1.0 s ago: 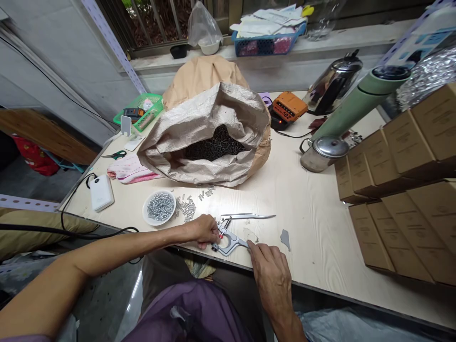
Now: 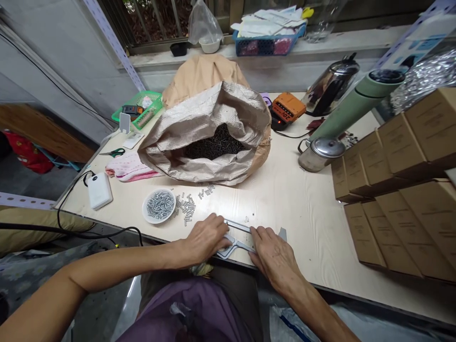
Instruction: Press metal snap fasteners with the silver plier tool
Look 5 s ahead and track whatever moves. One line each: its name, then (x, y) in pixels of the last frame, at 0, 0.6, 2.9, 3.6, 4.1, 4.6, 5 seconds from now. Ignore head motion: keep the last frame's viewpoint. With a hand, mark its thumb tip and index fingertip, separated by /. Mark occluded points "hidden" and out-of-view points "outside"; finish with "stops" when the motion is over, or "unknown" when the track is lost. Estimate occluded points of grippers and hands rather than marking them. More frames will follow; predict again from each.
silver snap fastener pliers: (235, 237) (245, 242) hidden (239, 234) (237, 236) stops
left hand: (230, 243)/(225, 236) (243, 245)/(242, 242) (164, 196)/(168, 199) (180, 208)/(182, 209) (225, 239)/(223, 241) (224, 241)/(218, 243) (222, 243)/(216, 248)
right hand: (258, 246)/(250, 231) (259, 248)/(255, 249) unknown

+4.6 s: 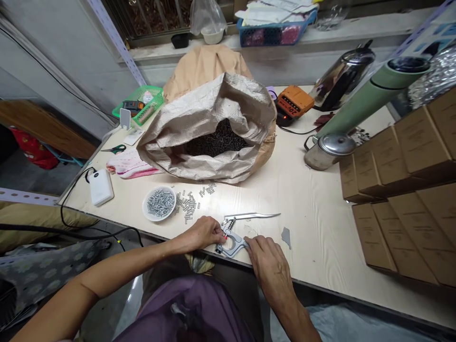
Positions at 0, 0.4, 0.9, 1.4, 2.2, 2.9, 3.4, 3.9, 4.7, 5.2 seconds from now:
silver snap fastener pliers: (237, 235) (236, 234) (236, 237) (238, 238) (250, 243) (244, 235) (241, 214) (254, 231) (239, 228) (238, 228)
left hand: (225, 240)/(218, 242) (222, 242)/(216, 246) (223, 243)/(218, 247) (232, 244)/(228, 239) (251, 250)/(251, 240) (248, 256)/(256, 224) (167, 197)/(169, 199) (171, 200)/(171, 201) (215, 229)/(216, 230) (225, 232)/(224, 235)
right hand: (250, 246)/(244, 239) (251, 246)/(244, 240) (251, 248)/(257, 214) (259, 245)/(257, 231) (268, 250)/(262, 243) (269, 254)/(256, 240) (264, 238)/(262, 226) (277, 257)/(276, 243) (264, 248)/(259, 236) (264, 248)/(258, 238)

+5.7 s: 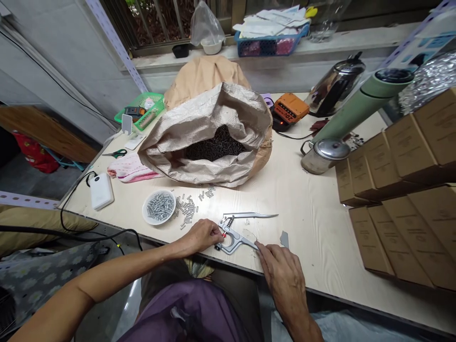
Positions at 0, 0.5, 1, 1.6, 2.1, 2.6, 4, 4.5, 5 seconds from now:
silver snap fastener pliers: (237, 233) (236, 234) (246, 239) (245, 242) (250, 244) (235, 243) hidden hidden (238, 232)
left hand: (222, 237)/(220, 241) (221, 238)/(218, 243) (248, 249)/(253, 226) (247, 245)/(249, 246) (248, 245)/(248, 247) (234, 241)/(239, 215) (171, 205)/(170, 211) (164, 207)/(166, 210) (157, 207)/(162, 209)
right hand: (261, 252)/(257, 241) (255, 245)/(255, 215) (259, 247)/(257, 230) (262, 245)/(261, 252) (258, 246)/(262, 254) (252, 254)/(251, 250) unknown

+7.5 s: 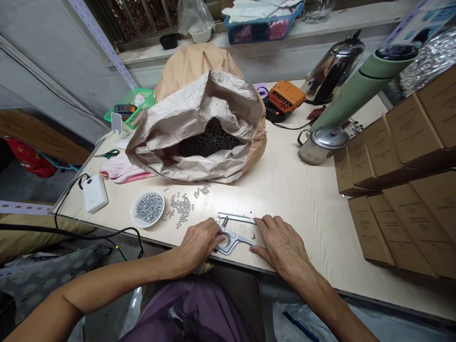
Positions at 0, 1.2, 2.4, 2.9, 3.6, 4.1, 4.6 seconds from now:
silver snap fastener pliers: (234, 233) (242, 237) (220, 215) (228, 223) (239, 234) (229, 226) (228, 227)
left hand: (224, 235)/(222, 235) (240, 243)/(248, 244) (158, 207)/(163, 205) (152, 206)/(154, 209) (159, 205)/(161, 208) (152, 199)/(155, 202) (203, 229)/(204, 229)
right hand: (254, 241)/(255, 225) (262, 240)/(260, 250) (241, 228)/(236, 224) unknown

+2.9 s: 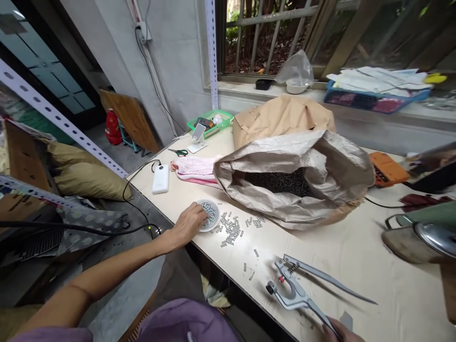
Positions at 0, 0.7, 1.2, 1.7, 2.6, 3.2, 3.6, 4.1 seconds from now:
silver snap fastener pliers: (279, 276) (287, 295) (278, 280) (274, 280) (271, 282) (269, 285) (273, 288) (274, 291)
left hand: (206, 217)/(205, 220) (210, 218)/(209, 222) (210, 212)/(211, 215) (255, 269)/(252, 268) (255, 283)/(247, 280) (252, 289)/(244, 285) (256, 292)/(244, 289) (260, 292)/(245, 290)

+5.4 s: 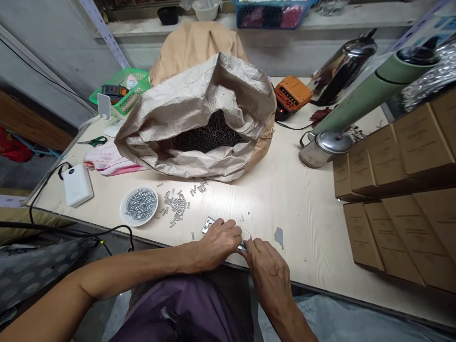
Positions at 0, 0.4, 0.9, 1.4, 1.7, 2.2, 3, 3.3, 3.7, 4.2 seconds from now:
silver snap fastener pliers: (232, 237) (230, 240) (219, 235) (214, 225) (207, 208) (219, 214) (220, 223) (221, 223) (220, 227) (219, 234)
left hand: (237, 247)/(233, 246) (233, 254)/(241, 233) (192, 238)/(193, 239) (196, 225)/(192, 231) (180, 205)/(177, 209) (144, 201)/(143, 203) (204, 220)/(205, 224) (208, 222)/(207, 225) (204, 230)/(203, 233) (202, 242)/(199, 242)
right hand: (247, 246)/(246, 252) (238, 255)/(243, 233) (234, 252)/(232, 250) (228, 241)/(228, 237) (218, 224)/(220, 220) (229, 235)/(231, 228) (233, 241)/(236, 223) (246, 229)/(250, 212) (253, 217)/(253, 203) (254, 215)/(246, 213)

